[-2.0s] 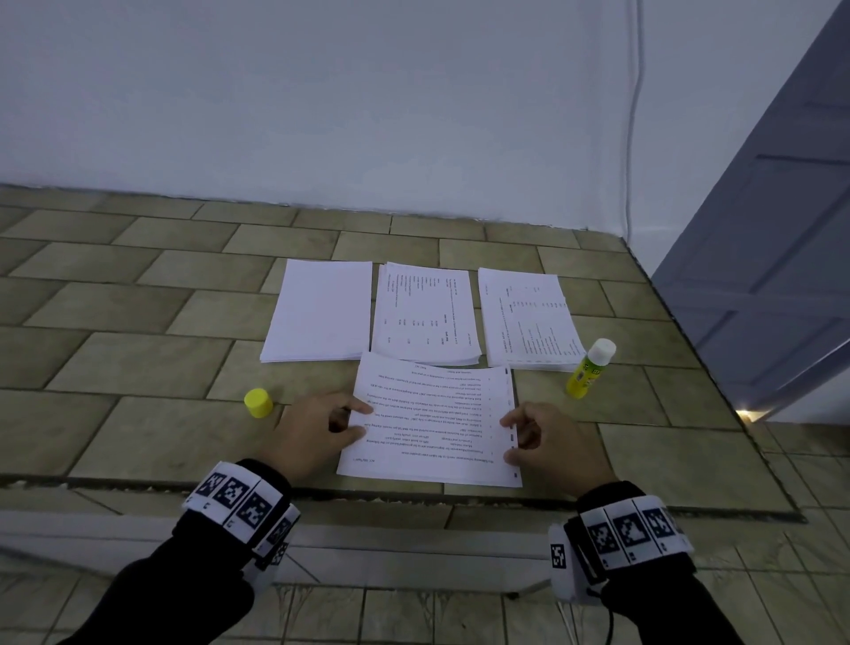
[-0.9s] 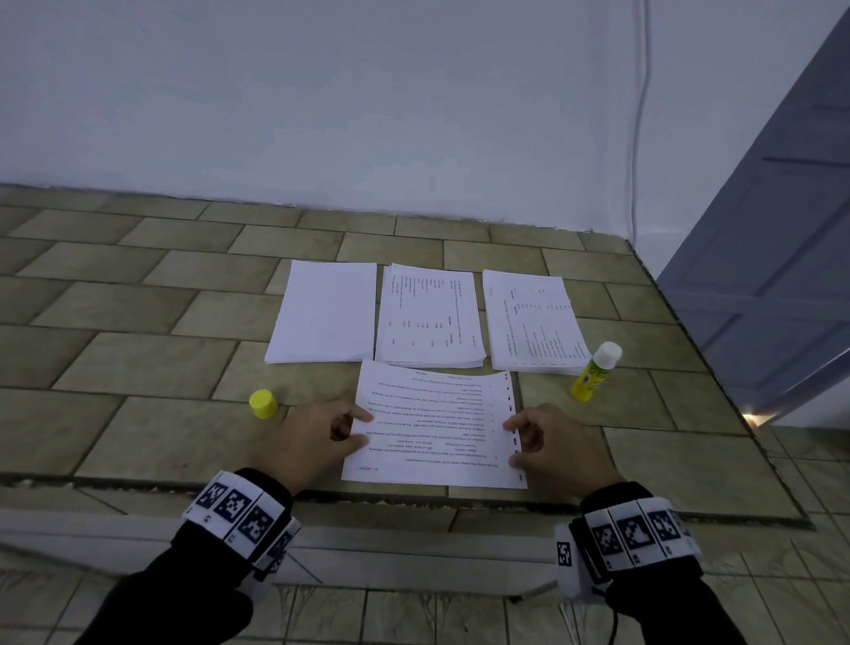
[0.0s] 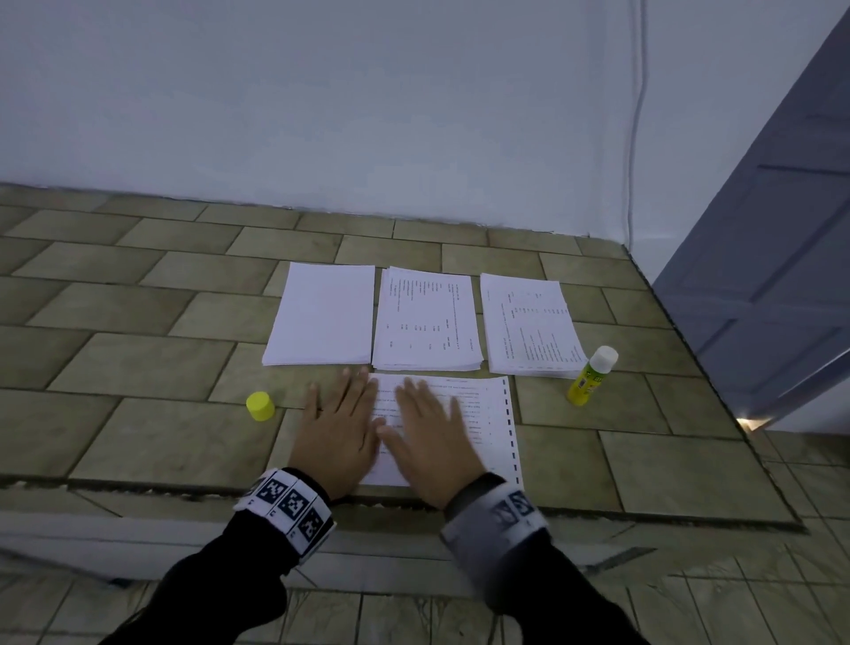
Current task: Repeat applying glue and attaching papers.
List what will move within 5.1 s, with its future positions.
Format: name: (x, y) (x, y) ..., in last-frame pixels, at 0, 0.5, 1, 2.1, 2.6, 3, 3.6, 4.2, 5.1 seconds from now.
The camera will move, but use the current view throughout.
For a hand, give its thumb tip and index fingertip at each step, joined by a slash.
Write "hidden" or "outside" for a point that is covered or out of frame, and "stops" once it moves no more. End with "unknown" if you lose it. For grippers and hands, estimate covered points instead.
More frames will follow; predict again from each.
sheet printed with dense text: (440, 428) (428, 431) (444, 431) (430, 435) (438, 440) (442, 438) (448, 310) (426, 319) (431, 328)
left hand: (378, 423)/(371, 396) (379, 412)/(368, 393) (380, 418)/(369, 404) (383, 414)/(372, 392) (384, 414)/(374, 394) (397, 426)/(371, 369) (392, 419)/(365, 365) (389, 410)/(366, 367) (355, 350)/(323, 334)
right hand: (378, 421)/(394, 380) (470, 415)/(483, 380) (375, 432)/(388, 386) (469, 425)/(482, 383) (496, 404)/(495, 378) (514, 372)/(507, 381) (505, 317)/(496, 310) (461, 344)/(471, 337) (573, 371)/(595, 363)

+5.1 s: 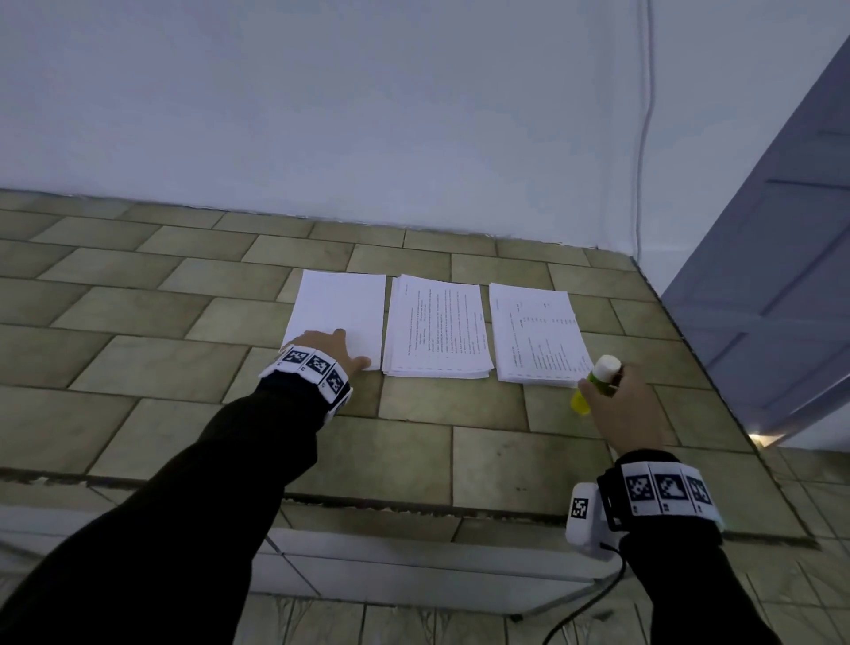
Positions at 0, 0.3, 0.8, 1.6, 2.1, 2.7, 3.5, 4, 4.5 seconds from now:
yellow glue stick: (596, 384) (588, 384) (587, 384) (525, 383) (435, 369) (408, 365) (424, 387) (419, 397) (522, 400)
blank white perforated sheet: (337, 315) (336, 316) (438, 306) (446, 434) (437, 440) stops
left hand: (366, 356)/(334, 340) (355, 332)/(330, 332) (416, 362)/(413, 327) (399, 441)/(376, 397) (398, 443)/(376, 392) (396, 444)/(374, 390) (402, 460)/(374, 387) stops
right hand: (581, 380)/(604, 373) (580, 382)/(592, 375) (578, 391)/(589, 376) (512, 391)/(518, 366) (420, 384)/(435, 369) (397, 376)/(408, 355) (410, 401)/(424, 391) (406, 410)/(416, 396) (511, 409)/(520, 404)

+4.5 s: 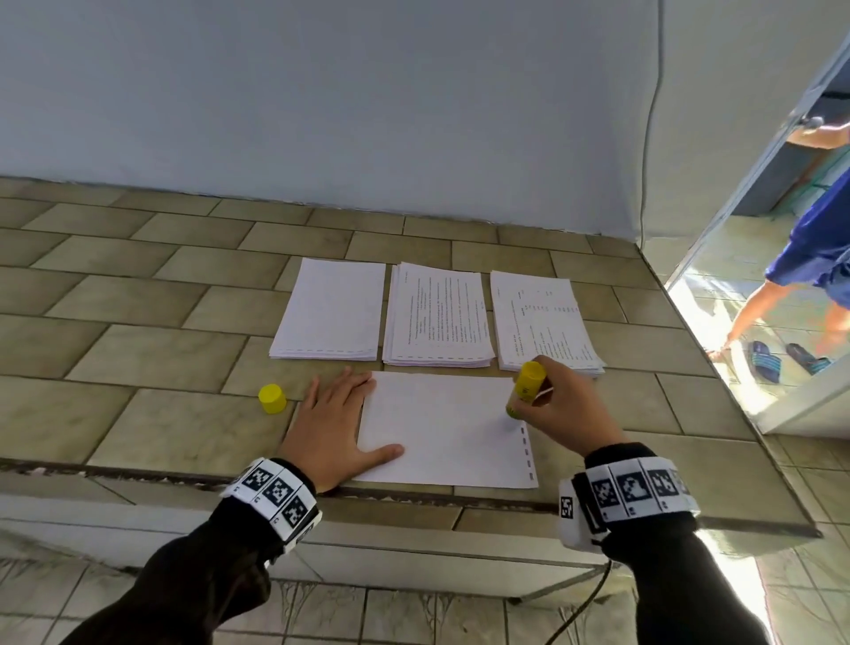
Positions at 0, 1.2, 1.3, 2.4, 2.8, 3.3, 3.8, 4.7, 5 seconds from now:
yellow glue stick: (525, 390) (525, 431) (536, 431) (388, 383) (408, 366) (451, 434) (458, 368) (515, 401) (516, 362)
left hand: (401, 446)/(375, 378) (381, 423)/(373, 379) (396, 435)/(374, 378) (407, 471)/(381, 375) (404, 464)/(375, 376) stops
right hand: (513, 398)/(522, 393) (511, 443)/(508, 431) (524, 444)/(521, 432) (385, 398)/(391, 387) (403, 382)/(412, 370) (440, 447)/(439, 427) (452, 379)/(461, 372) (503, 418)/(496, 397) (506, 372)/(509, 352)

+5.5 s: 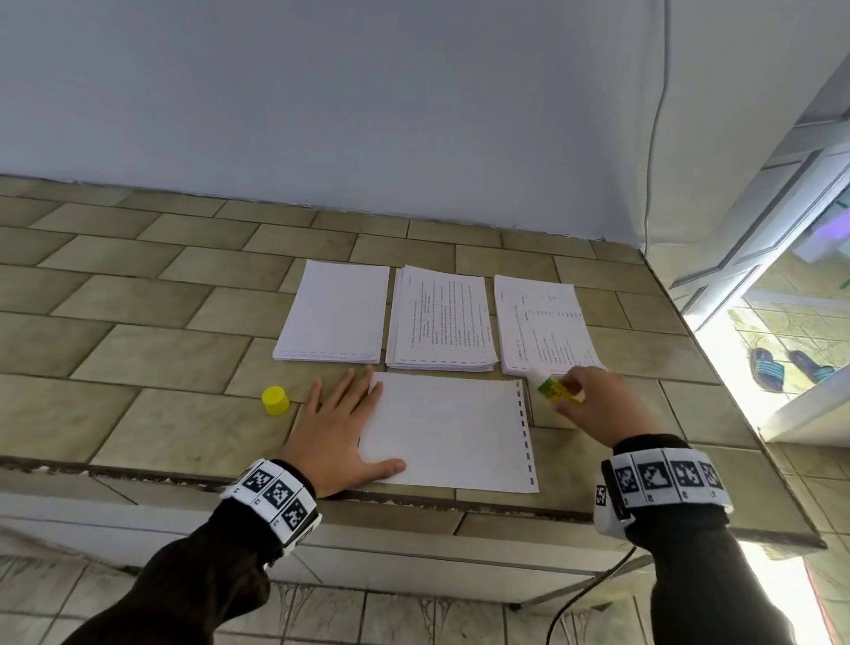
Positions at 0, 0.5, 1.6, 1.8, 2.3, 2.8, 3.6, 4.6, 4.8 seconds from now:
yellow glue stick: (555, 390) (601, 381) (602, 373) stops
sheet printed with a table: (546, 326) (546, 326) (539, 319) (532, 311) (427, 377) (439, 395) (441, 424) stops
left hand: (401, 461)/(381, 377) (398, 459)/(377, 376) (389, 442)/(377, 374) (388, 432)/(372, 368) (349, 348)/(359, 345) (371, 403)/(381, 395) (376, 428)/(378, 415) (373, 441)/(375, 424) (373, 441)/(375, 424)
right hand: (553, 399)/(556, 389) (589, 387)/(612, 371) (522, 344)/(532, 337) (511, 325)/(524, 313) (469, 415)/(464, 386) (505, 411)/(501, 393) (507, 446)/(497, 416) stops

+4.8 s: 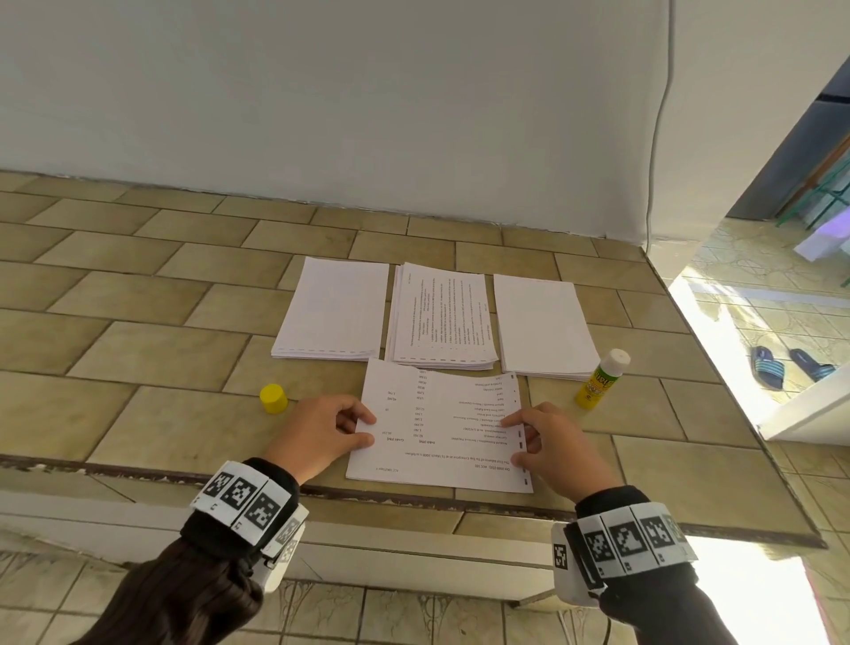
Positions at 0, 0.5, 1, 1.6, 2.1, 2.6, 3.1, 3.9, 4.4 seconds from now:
sheet printed with a table: (441, 428) (445, 432) (450, 427) (440, 426) (442, 430) (449, 431) (452, 439) (453, 308) (438, 311)
left hand: (372, 440)/(374, 422) (397, 405)/(391, 369) (397, 422)/(390, 378) (400, 421)/(389, 374) (400, 421)/(389, 376) (412, 428)/(383, 374) (423, 449)/(387, 377) (422, 442)/(391, 372) (419, 440)/(392, 376)
right hand: (508, 451)/(499, 419) (511, 445)/(497, 410) (385, 425)/(401, 384) (456, 414)/(475, 376) (479, 420)/(493, 380) (495, 401)/(487, 367) (510, 389)/(497, 378) (511, 311)/(512, 302) (492, 336)/(491, 337)

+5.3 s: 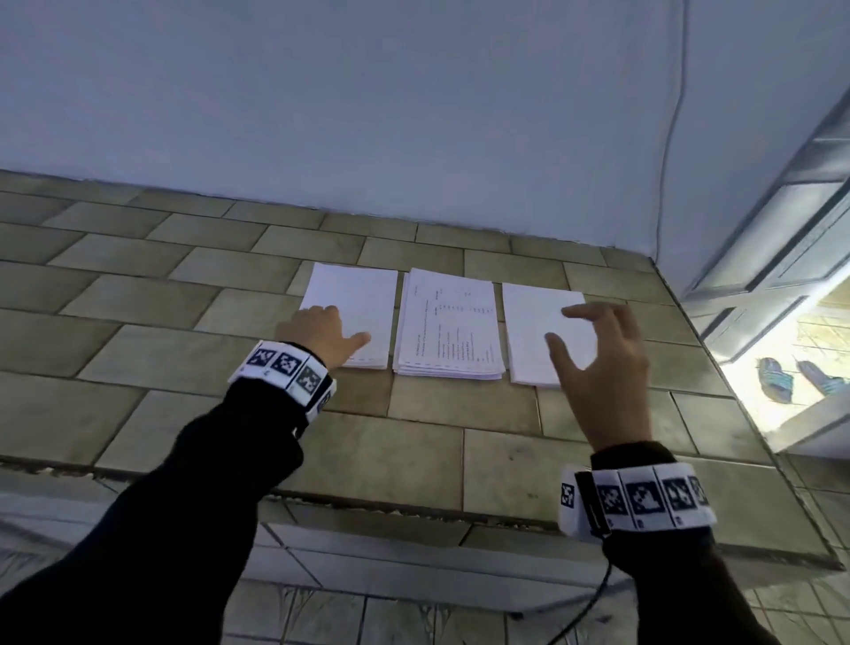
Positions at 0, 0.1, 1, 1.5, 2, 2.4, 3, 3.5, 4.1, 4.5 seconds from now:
yellow glue stick: hidden hidden (597, 388) (583, 392) (492, 383) (439, 374) (401, 367) (515, 382) (432, 393) (419, 401)
blank white perforated sheet: (348, 309) (348, 309) (447, 299) (459, 441) (447, 447) stops
left hand: (370, 332)/(332, 317) (369, 339)/(330, 321) (417, 352)/(418, 315) (385, 467)/(429, 425) (408, 436)/(377, 381) (409, 432)/(380, 396) (412, 444)/(383, 377) (409, 446)/(379, 381) (419, 456)/(381, 381) (417, 454)/(380, 381)
right hand: (552, 337)/(567, 314) (571, 345)/(600, 312) (584, 394)/(603, 378) (571, 394)/(586, 377) (477, 388)/(495, 362) (429, 391)/(440, 370) (393, 378)/(403, 353) (503, 393)/(511, 378) (419, 408)/(431, 398) (408, 414)/(416, 401)

